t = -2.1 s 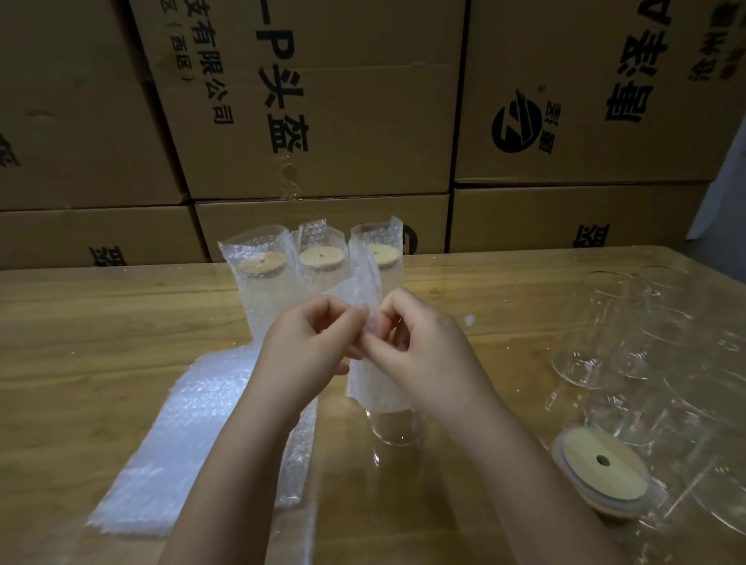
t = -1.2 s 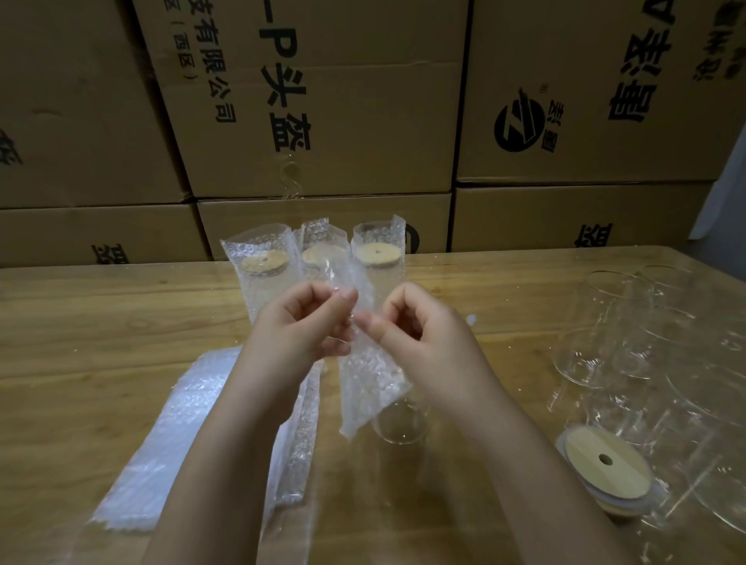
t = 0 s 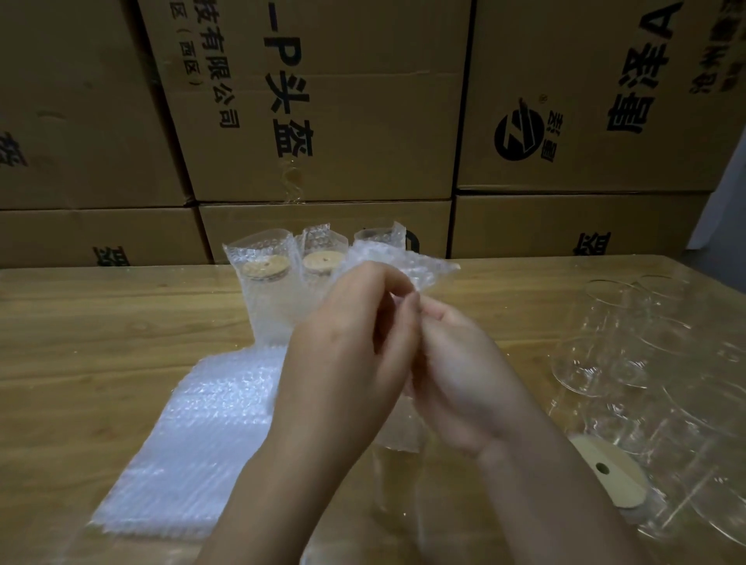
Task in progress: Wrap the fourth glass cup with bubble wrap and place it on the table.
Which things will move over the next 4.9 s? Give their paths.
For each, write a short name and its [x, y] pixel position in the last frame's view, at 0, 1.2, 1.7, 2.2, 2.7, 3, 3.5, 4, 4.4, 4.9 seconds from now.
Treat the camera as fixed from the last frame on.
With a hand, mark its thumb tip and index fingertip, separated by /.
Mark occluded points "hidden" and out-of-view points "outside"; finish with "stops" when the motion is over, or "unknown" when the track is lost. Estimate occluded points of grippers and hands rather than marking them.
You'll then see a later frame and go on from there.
bubble wrap pouch: [394, 320] [393, 355] [345, 348] [348, 357] [369, 350] [349, 354] [332, 360] [328, 365] [332, 365] [360, 371]
glass cup with wooden lid: [399, 399] [399, 399] [399, 399] [399, 399] [399, 399] [399, 399] [395, 387] [391, 385] [426, 268] [428, 241]
left hand: [414, 297]/[414, 298] [366, 300]/[359, 284] [312, 322]/[304, 255] [297, 318]/[327, 337] [402, 407]/[408, 372] [343, 354]/[347, 358] [321, 328]/[327, 326] [322, 333]/[325, 332] [329, 338]/[331, 336] [362, 353]/[365, 346]
right hand: [375, 308]/[350, 304] [380, 294]/[359, 281] [433, 334]/[387, 339] [433, 314]/[412, 327] [433, 312]/[408, 323] [430, 298]/[435, 291] [361, 372]/[397, 332] [363, 363]/[400, 330] [422, 275]/[496, 249] [475, 240]/[541, 221]

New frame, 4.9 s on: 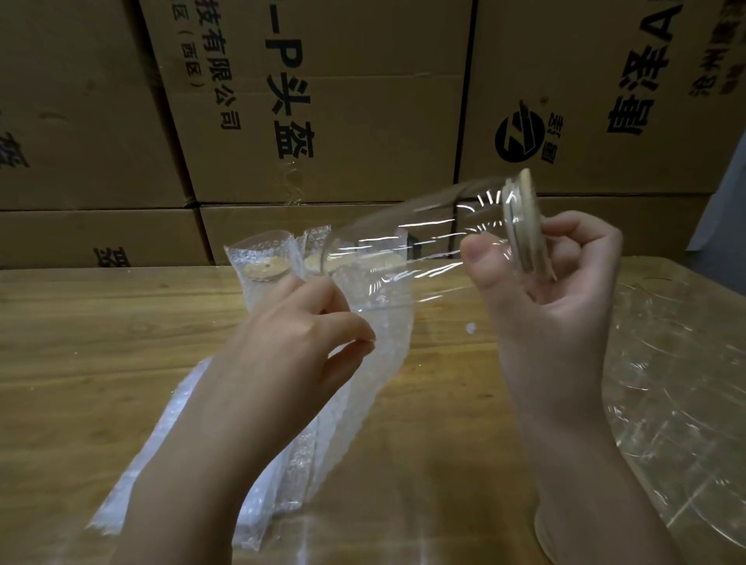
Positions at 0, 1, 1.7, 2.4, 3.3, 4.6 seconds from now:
bubble wrap pouch: [361, 373] [402, 371] [389, 406] [387, 385] [383, 384] [385, 379]
glass cup with wooden lid: [431, 245] [431, 333] [392, 390] [386, 395] stops
left hand: [363, 355]/[366, 348] [388, 301]/[399, 298] [359, 331]/[367, 327] [316, 321]/[327, 316] [342, 324]/[342, 330] [322, 315]/[328, 310]
right hand: [476, 243]/[542, 224] [405, 297]/[466, 247] [364, 364]/[393, 294] [461, 303]/[447, 311] [438, 316]/[434, 328] [461, 303]/[451, 303]

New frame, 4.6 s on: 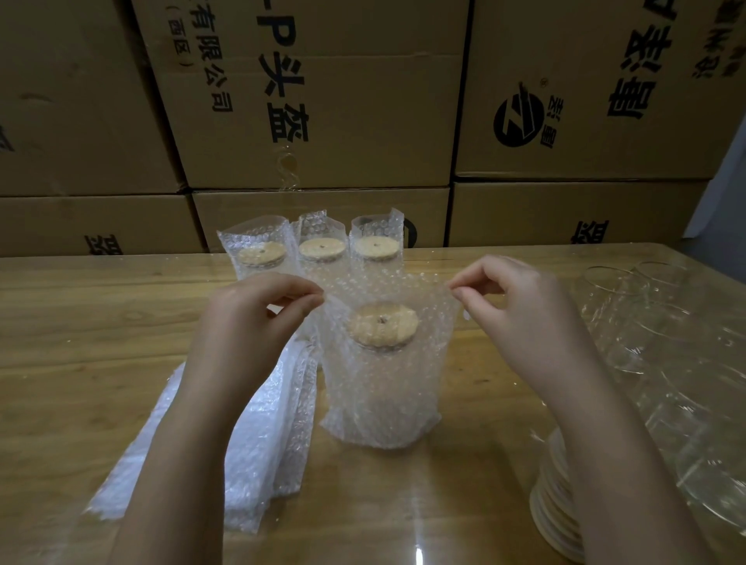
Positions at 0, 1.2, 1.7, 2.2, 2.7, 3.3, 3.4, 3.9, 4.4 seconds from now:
bubble wrap pouch: [382, 363] [378, 362] [379, 369] [425, 326] [441, 278] [430, 280] [431, 280] [429, 278] [421, 275]
glass cup with wooden lid: [382, 373] [380, 365] [383, 372] [429, 331] [442, 285] [430, 286] [430, 285] [428, 284] [423, 282]
left hand: [318, 299]/[324, 294] [374, 362]/[367, 333] [377, 368]/[375, 337] [338, 351]/[348, 351] [351, 356]/[360, 359] [353, 355]/[361, 361] [352, 355]/[361, 360] [353, 355]/[362, 357] [366, 369]/[371, 384]
right hand: [459, 286]/[449, 286] [365, 350]/[393, 301] [354, 359]/[384, 289] [418, 304]/[451, 271] [423, 262]/[476, 233] [404, 263]/[455, 236] [406, 260]/[456, 235] [402, 259]/[450, 236] [402, 238]/[443, 197]

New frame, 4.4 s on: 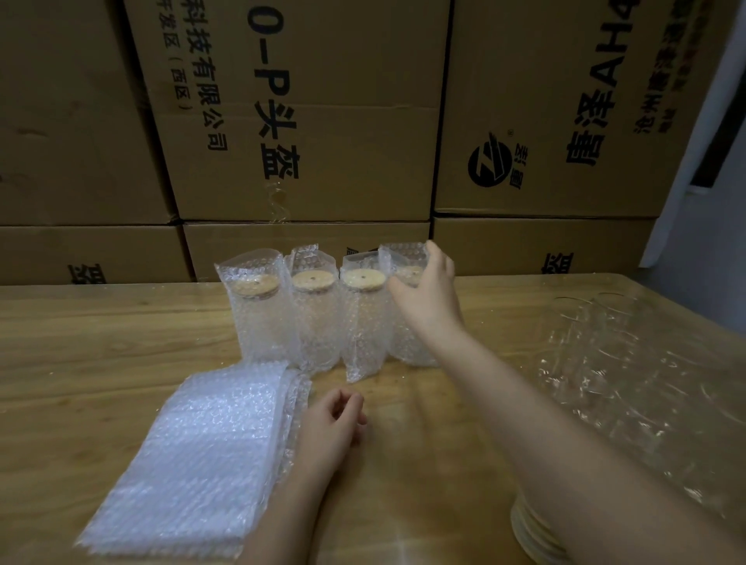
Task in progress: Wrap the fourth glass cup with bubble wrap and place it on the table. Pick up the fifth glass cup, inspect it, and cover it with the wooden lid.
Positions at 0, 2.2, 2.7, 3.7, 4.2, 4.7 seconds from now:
clear glass cup: hidden [443, 376] [404, 386] [396, 389] [419, 385] [404, 397]
left hand: [356, 395]/[361, 410] [410, 374]/[422, 372] [382, 370]/[388, 370] [357, 409]/[372, 402] [359, 406]/[405, 414] [362, 406]/[387, 396]
right hand: [390, 272]/[426, 236] [344, 452]/[342, 446] [377, 436]/[423, 379] [366, 449]/[409, 388] [371, 445]/[413, 395] [361, 454]/[406, 394]

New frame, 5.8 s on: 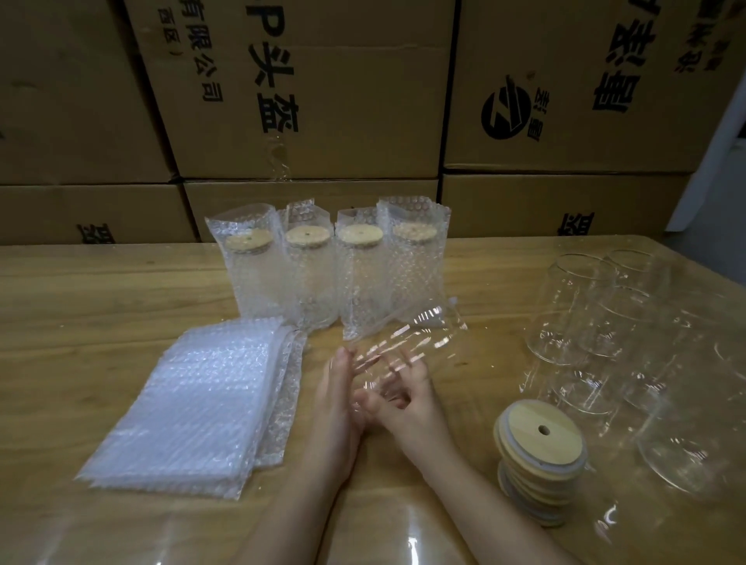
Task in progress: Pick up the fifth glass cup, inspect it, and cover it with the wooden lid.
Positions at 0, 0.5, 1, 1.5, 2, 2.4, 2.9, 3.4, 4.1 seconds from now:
clear glass cup: [408, 347] [417, 350] [393, 356] [366, 356] [382, 361] [383, 358] [382, 350] [368, 365] [354, 365]
left hand: [351, 341]/[369, 343] [411, 390]/[389, 336] [409, 378]/[417, 335] [343, 345]/[339, 313] [380, 358]/[355, 320] [362, 353]/[355, 311] [415, 382]/[383, 323] [299, 333]/[350, 346] [314, 344]/[304, 327]
right hand: [351, 399]/[387, 346] [439, 341]/[432, 327] [410, 356]/[418, 320] [358, 391]/[344, 353] [407, 360]/[412, 319] [386, 363]/[389, 332] [406, 355]/[404, 332] [399, 354]/[404, 355] [406, 363]/[413, 332]

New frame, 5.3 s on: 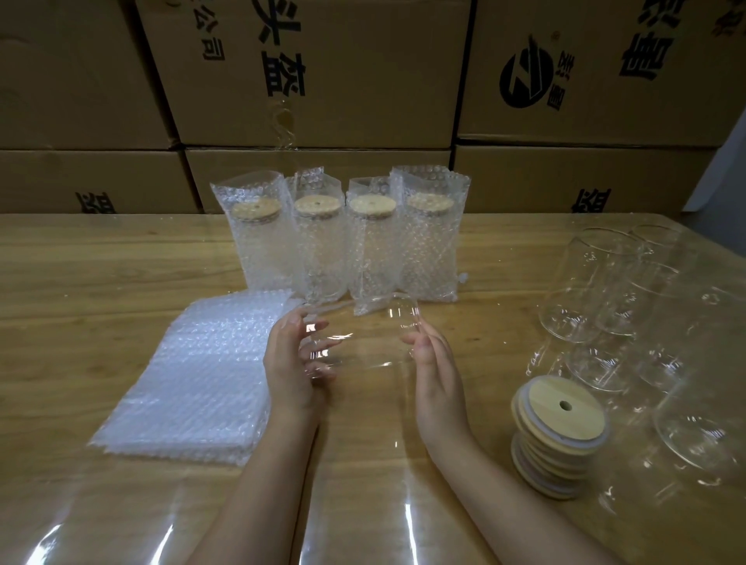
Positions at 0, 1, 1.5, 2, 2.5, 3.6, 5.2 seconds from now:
clear glass cup: [361, 333] [362, 328] [366, 337] [373, 351] [367, 332] [420, 328] [397, 311]
left hand: [304, 314]/[316, 306] [298, 312]/[311, 307] [316, 312]/[311, 305] [322, 318]/[330, 306] [304, 315]/[307, 302] [384, 341]/[390, 331] [474, 374]/[473, 331]
right hand: [420, 339]/[394, 335] [430, 329]/[411, 303] [423, 332]/[422, 298] [434, 325]/[421, 301] [408, 335]/[397, 326] [446, 325]/[430, 307] [380, 334]/[385, 315]

